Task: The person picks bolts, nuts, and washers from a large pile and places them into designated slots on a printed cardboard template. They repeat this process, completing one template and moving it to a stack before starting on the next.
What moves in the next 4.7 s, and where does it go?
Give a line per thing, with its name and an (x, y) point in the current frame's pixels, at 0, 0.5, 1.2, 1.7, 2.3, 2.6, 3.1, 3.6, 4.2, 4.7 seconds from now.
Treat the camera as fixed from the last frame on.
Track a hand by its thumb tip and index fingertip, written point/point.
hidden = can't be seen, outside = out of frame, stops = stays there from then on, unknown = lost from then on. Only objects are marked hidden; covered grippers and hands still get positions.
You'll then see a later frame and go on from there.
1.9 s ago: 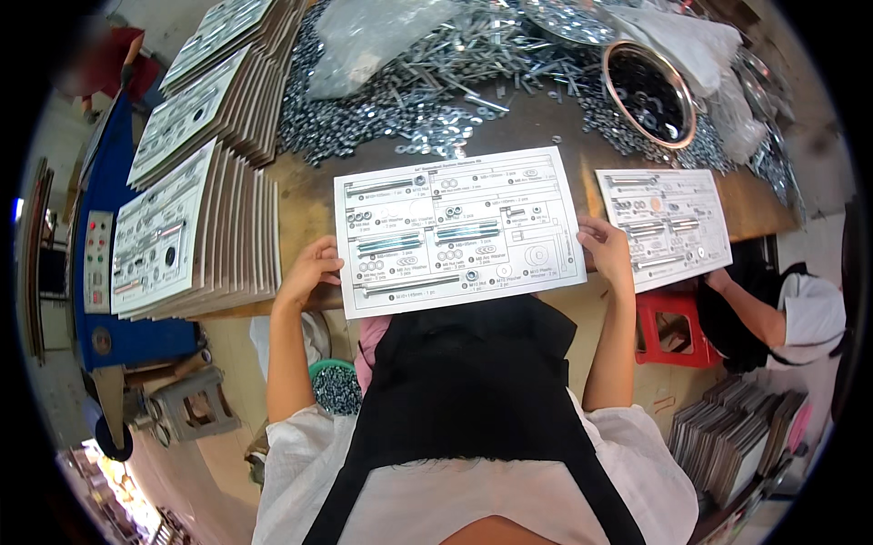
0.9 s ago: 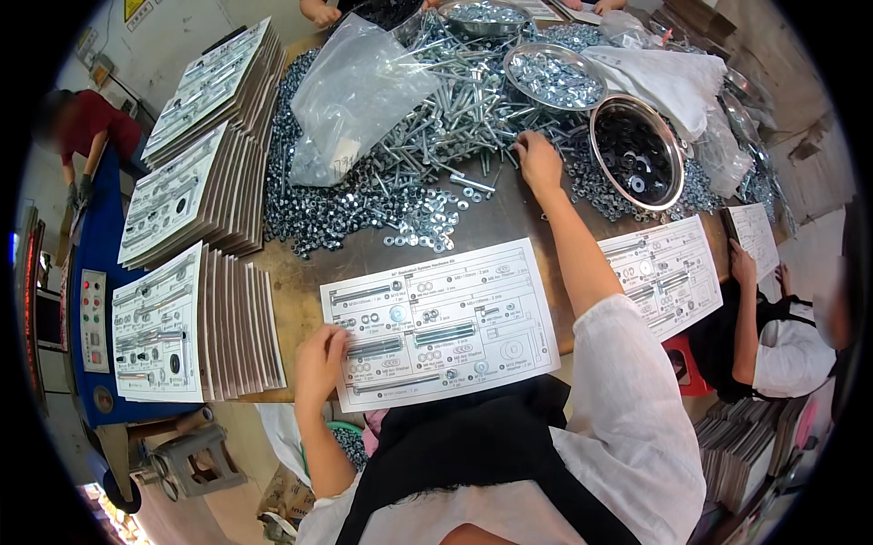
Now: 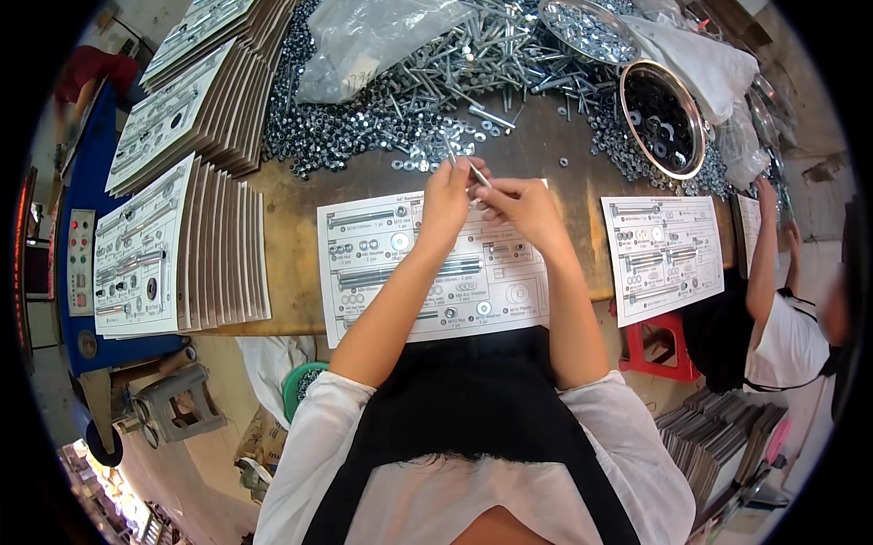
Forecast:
long silver bolt: (480, 177) (487, 230) stops
long silver bolt: hidden hidden hidden (426, 106) (454, 202) (474, 196) (476, 200) stops
thick silver metal sleeve: (491, 117) (491, 117) (491, 117) (491, 117) (491, 117) (491, 117) (491, 117) (492, 119) (538, 267) (527, 267)
left hand: (461, 162)/(478, 164) (463, 234)/(469, 226) (457, 107)/(438, 105) (408, 128)/(418, 132) (437, 207)/(434, 195) (453, 205)/(461, 197) (455, 208)/(463, 201) (476, 193)/(479, 180) (514, 277)/(525, 257) (513, 251)/(515, 239)
right hand: (482, 194)/(480, 192) (524, 233)/(518, 223) (508, 132)/(504, 126) (479, 65)/(472, 75) (557, 156)/(557, 147) (501, 198)/(499, 189) (499, 204)/(494, 197) (505, 126)/(515, 120) (539, 286)/(542, 280) (541, 277)/(550, 279)

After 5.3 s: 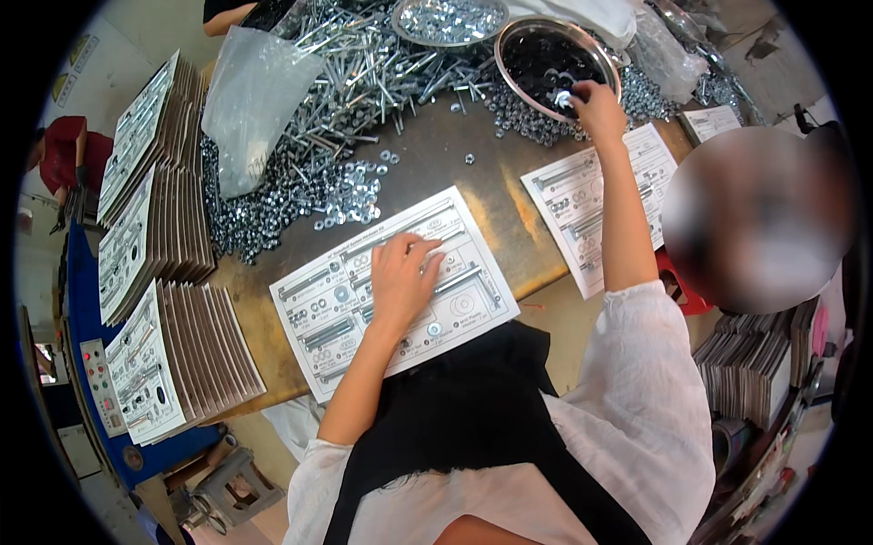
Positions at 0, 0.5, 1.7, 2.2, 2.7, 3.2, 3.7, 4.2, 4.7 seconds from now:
large black plastic washer: (566, 99) (568, 111) (461, 308) hidden hidden hidden (449, 312) stops
pair of steel nuts: hidden hidden hidden hidden (288, 241) (281, 254) (356, 265) hidden hidden
left hand: (439, 259)/(437, 246) (384, 276)/(387, 267) (470, 303)/(470, 292) (269, 239)/(264, 236) (289, 250)/(282, 241) (284, 257)/(279, 249) (281, 262)/(281, 256) (285, 257)/(283, 254) (285, 251)/(281, 254)
right hand: (572, 98)/(577, 91) (561, 108)/(562, 105) (504, 217)/(495, 208) (315, 231)/(307, 226) (303, 240)/(302, 238) (291, 258)/(289, 246) (371, 264)/(368, 253) (315, 237)/(310, 233) (294, 237)/(291, 230)

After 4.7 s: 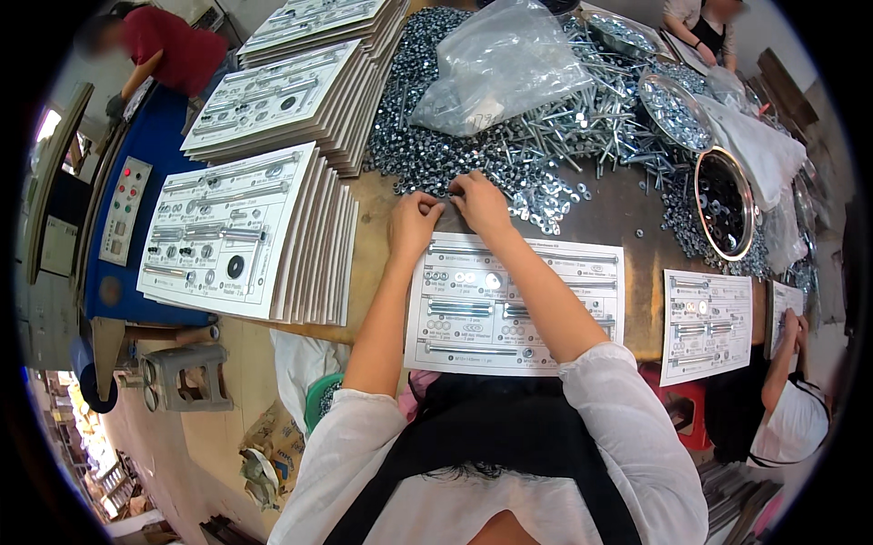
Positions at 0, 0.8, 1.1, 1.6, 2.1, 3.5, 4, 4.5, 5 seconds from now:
row of three steel nuts: (445, 199) (444, 204) (443, 206) (518, 285) (511, 329) hidden (513, 329) stops
row of three steel nuts: hidden hidden hidden (461, 278) hidden (453, 308) (435, 323) hidden hidden
left hand: (437, 206)/(430, 206) (443, 213)/(439, 210) (438, 216)/(436, 211) (467, 285)/(466, 267) (506, 337)/(506, 318) (416, 293)/(408, 260) (431, 329)/(433, 306) (542, 226)/(540, 220) (544, 223)/(538, 217)
right hand: (454, 199)/(456, 191) (476, 193)/(483, 187) (455, 200)/(458, 192) (511, 287)/(511, 274) (519, 335)/(519, 324) (456, 314)/(457, 303) (443, 330)/(445, 319) (558, 228)/(563, 220) (565, 225)/(567, 220)

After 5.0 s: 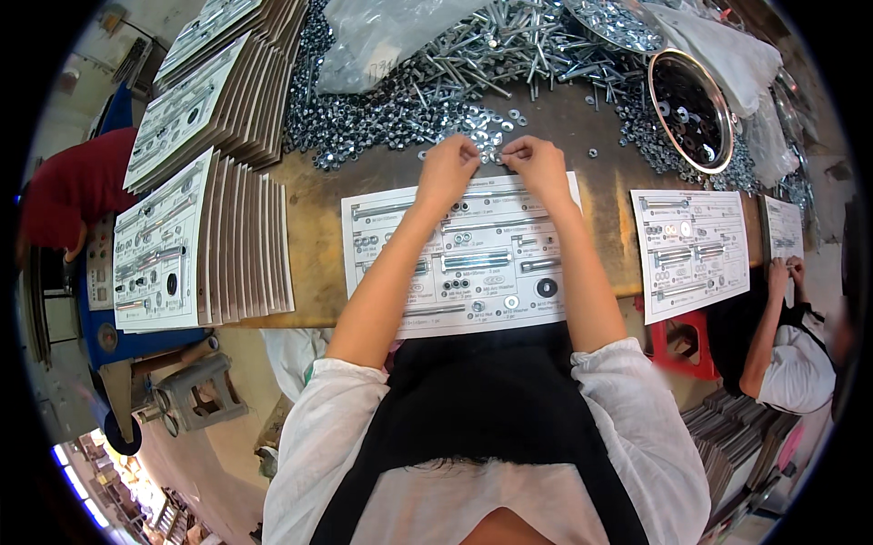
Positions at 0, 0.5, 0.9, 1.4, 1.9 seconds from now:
bunch of small silver washers: (491, 157) (513, 157) (523, 177) (560, 240) (585, 230)
left hand: (480, 160)/(472, 155) (508, 158)/(508, 149) (516, 183)/(512, 171) (555, 246)/(560, 226) (545, 205)/(547, 184)
right hand: (506, 159)/(508, 152) (522, 157)/(521, 151) (530, 170)/(523, 175) (562, 240)/(544, 237) (595, 228)/(583, 222)

